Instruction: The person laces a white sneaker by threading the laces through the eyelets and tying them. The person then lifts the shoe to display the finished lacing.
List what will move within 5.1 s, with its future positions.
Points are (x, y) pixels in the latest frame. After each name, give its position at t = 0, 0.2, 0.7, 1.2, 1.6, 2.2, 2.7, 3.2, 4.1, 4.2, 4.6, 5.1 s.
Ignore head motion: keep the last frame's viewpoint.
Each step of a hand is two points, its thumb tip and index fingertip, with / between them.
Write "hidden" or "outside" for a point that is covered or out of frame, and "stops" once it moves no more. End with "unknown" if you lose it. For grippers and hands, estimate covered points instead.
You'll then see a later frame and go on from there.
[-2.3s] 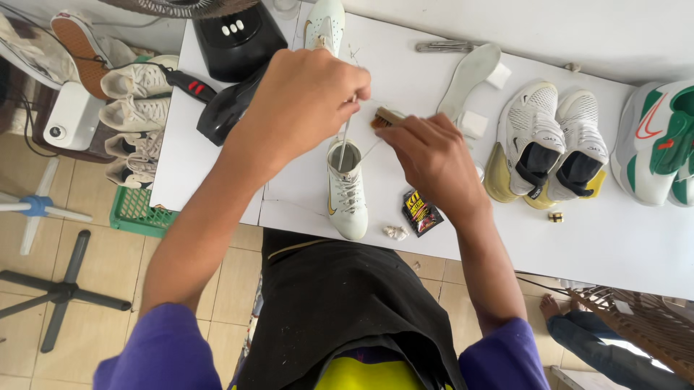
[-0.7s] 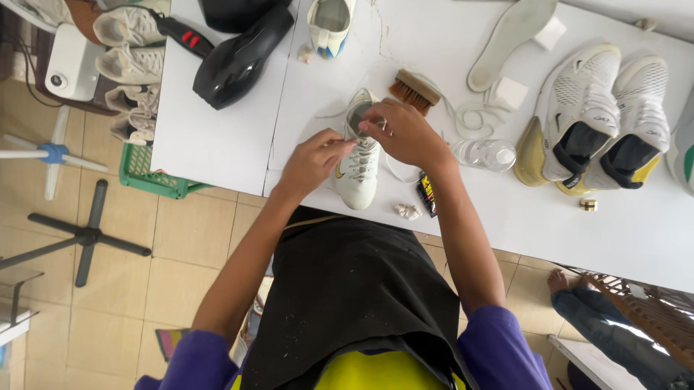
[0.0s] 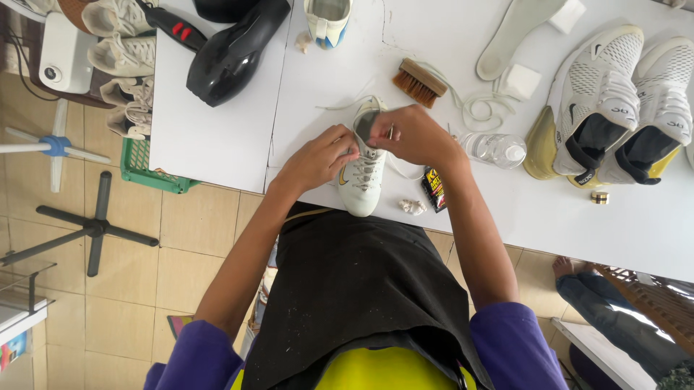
white shoelace: (365, 154) (366, 157) (363, 154) (365, 139) (373, 147) (396, 170) (403, 169) (402, 165) (373, 159) (372, 160) (373, 154) (365, 150)
left hand: (354, 157)/(350, 153) (364, 175)/(364, 133) (364, 170)/(359, 149) (369, 133)/(367, 130) (378, 118)/(378, 118) (444, 134)/(438, 109) (465, 117)/(458, 91) (477, 111)/(459, 95) (360, 168)/(364, 160) (361, 165)/(367, 157) (386, 153)/(363, 154) (370, 143)/(369, 125)
right hand: (370, 144)/(371, 141) (374, 139)/(366, 126) (374, 137)/(376, 139) (376, 131)/(376, 104) (413, 146)/(408, 141) (454, 114)/(480, 97) (476, 105)/(472, 109) (477, 89)/(478, 101) (394, 165)/(393, 159) (386, 166)/(385, 161) (384, 159)/(390, 157) (411, 154)/(414, 153)

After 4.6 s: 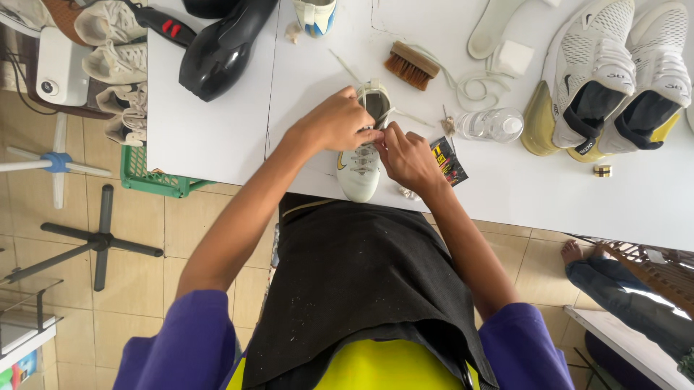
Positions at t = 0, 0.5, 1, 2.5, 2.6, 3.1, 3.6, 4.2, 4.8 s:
white shoelace: (367, 138) (357, 132) (351, 134) (345, 104) (342, 107) (345, 108) (352, 87) (360, 96) (360, 123)
left hand: (380, 136)/(356, 140) (362, 125)/(360, 107) (350, 144)/(340, 140) (337, 105)/(335, 107) (322, 114)/(319, 112) (328, 136)/(308, 127) (317, 87)/(319, 83) (365, 94)/(370, 91) (351, 111)/(356, 119)
right hand: (378, 142)/(384, 140) (404, 134)/(408, 133) (355, 128)/(365, 134) (370, 92)/(374, 55) (383, 106)/(377, 74) (371, 102)/(368, 95) (391, 73)/(388, 76) (377, 97)/(377, 92) (374, 119)/(375, 113)

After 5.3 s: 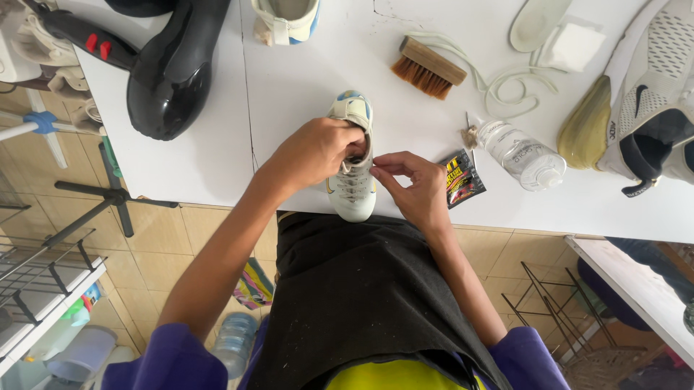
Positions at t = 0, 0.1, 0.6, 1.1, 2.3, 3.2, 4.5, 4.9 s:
white sneaker with gold swoosh: (351, 158) (351, 158) (351, 158) (370, 134) (370, 134) (378, 135) (357, 159) (353, 157)
white shoelace: (357, 170) (356, 172) (355, 171) (365, 145) (377, 147) (389, 144) (367, 170) (356, 155)
left hand: (358, 150)/(357, 152) (363, 151)/(359, 156) (352, 151)/(355, 153) (364, 125)/(367, 128) (368, 120)/(361, 126) (396, 108)/(368, 132) (354, 140)/(352, 139) (344, 149)/(344, 121)
right hand: (374, 169)/(376, 159) (370, 172)/(377, 153) (374, 162)/(379, 154) (369, 149)/(388, 112) (394, 130)/(397, 128) (414, 125)/(411, 124) (566, 65)/outside (385, 130)/(377, 120)

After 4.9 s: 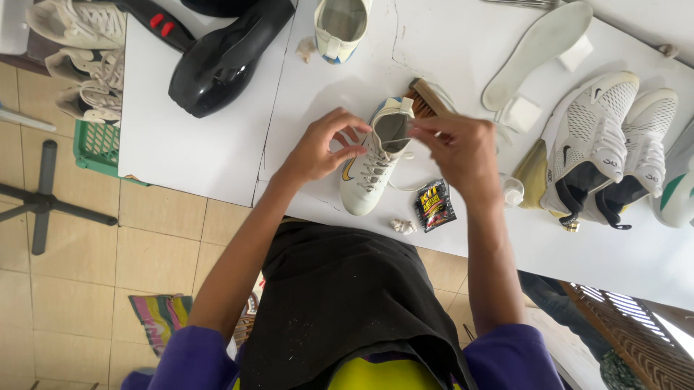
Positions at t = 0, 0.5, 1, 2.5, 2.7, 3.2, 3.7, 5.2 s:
white sneaker with gold swoosh: (373, 158) (375, 158) (373, 158) (364, 185) (368, 186) (367, 180) (369, 181) (408, 310)
white shoelace: (381, 153) (375, 157) (375, 157) (359, 171) (348, 178) (358, 187) (361, 185) (420, 265)
left hand: (367, 149)/(370, 127) (370, 150)/(367, 139) (370, 149)/(367, 140) (321, 155)/(328, 160) (296, 155)/(299, 161) (337, 177)/(342, 187) (364, 173)/(360, 162) (457, 232)/(474, 233)
right hand: (412, 131)/(409, 122) (394, 145)/(396, 145) (386, 145)/(385, 143) (388, 161)/(381, 151) (360, 187)/(376, 151) (355, 184)/(369, 160) (355, 181)/(373, 167) (500, 210)/(514, 211)

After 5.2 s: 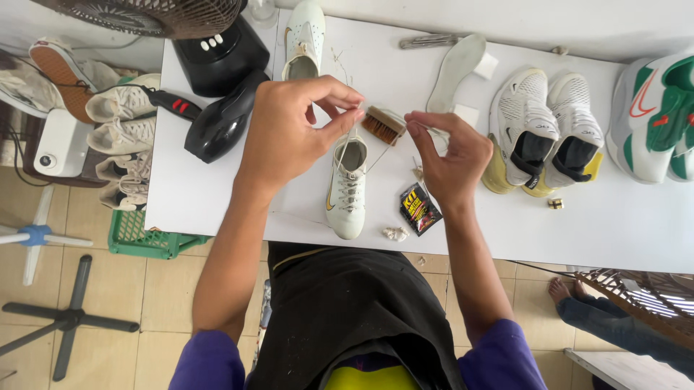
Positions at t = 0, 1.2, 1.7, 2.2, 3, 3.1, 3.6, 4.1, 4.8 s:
white sneaker with gold swoosh: (347, 188) (346, 196) (346, 208) (353, 211) (356, 207) (356, 207) (353, 205) (354, 205) (360, 198)
white shoelace: (356, 168) (352, 191) (350, 199) (353, 199) (360, 206) (359, 207) (357, 206) (357, 200) (364, 194)
left hand: (356, 113)/(362, 104) (362, 170)/(351, 178) (354, 191)/(352, 189) (356, 185)/(358, 190) (366, 187)/(360, 184) (365, 187)/(360, 184) (371, 189)/(360, 186) (359, 189)/(361, 183) (376, 180)/(351, 189)
right hand: (405, 123)/(412, 118) (356, 192)/(359, 185) (357, 200)/(356, 196) (351, 196)/(354, 197) (365, 209)/(366, 204) (365, 208)/(366, 202) (364, 204)/(364, 203) (359, 200)/(362, 201) (373, 200)/(376, 200)

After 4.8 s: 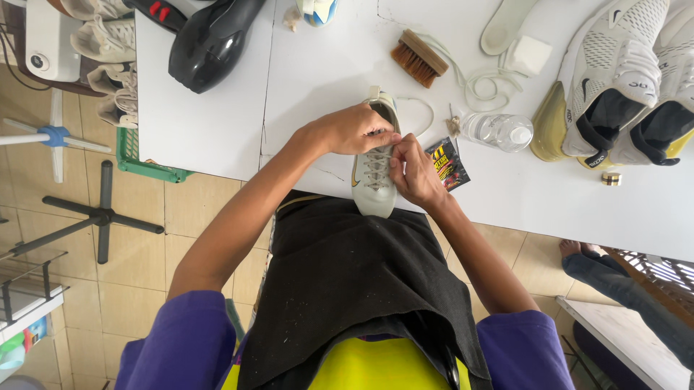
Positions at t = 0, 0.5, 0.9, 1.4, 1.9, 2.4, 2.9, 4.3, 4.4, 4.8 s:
white sneaker with gold swoosh: (376, 158) (379, 151) (376, 151) (376, 153) (379, 154) (378, 150) (379, 145) (386, 218) stops
white shoelace: (382, 151) (386, 142) (376, 144) (376, 144) (375, 146) (375, 142) (373, 140) (400, 170) (401, 166) (397, 162)
left hand: (400, 137)/(366, 146) (409, 141)/(401, 139) (371, 145)/(377, 143) (371, 145)/(364, 142) (357, 133)/(354, 138) (367, 136)/(355, 143) (359, 125)/(350, 140) (425, 80)/(415, 80) (417, 63)/(409, 63) (419, 93)/(414, 80)
right hand: (393, 158)/(396, 158) (400, 116)/(397, 111) (378, 125)/(396, 138) (371, 132)/(402, 141) (376, 130)/(402, 143) (377, 129)/(403, 142) (375, 124)/(394, 136) (472, 97)/(491, 91) (476, 83)/(499, 70) (508, 73)/(509, 68)

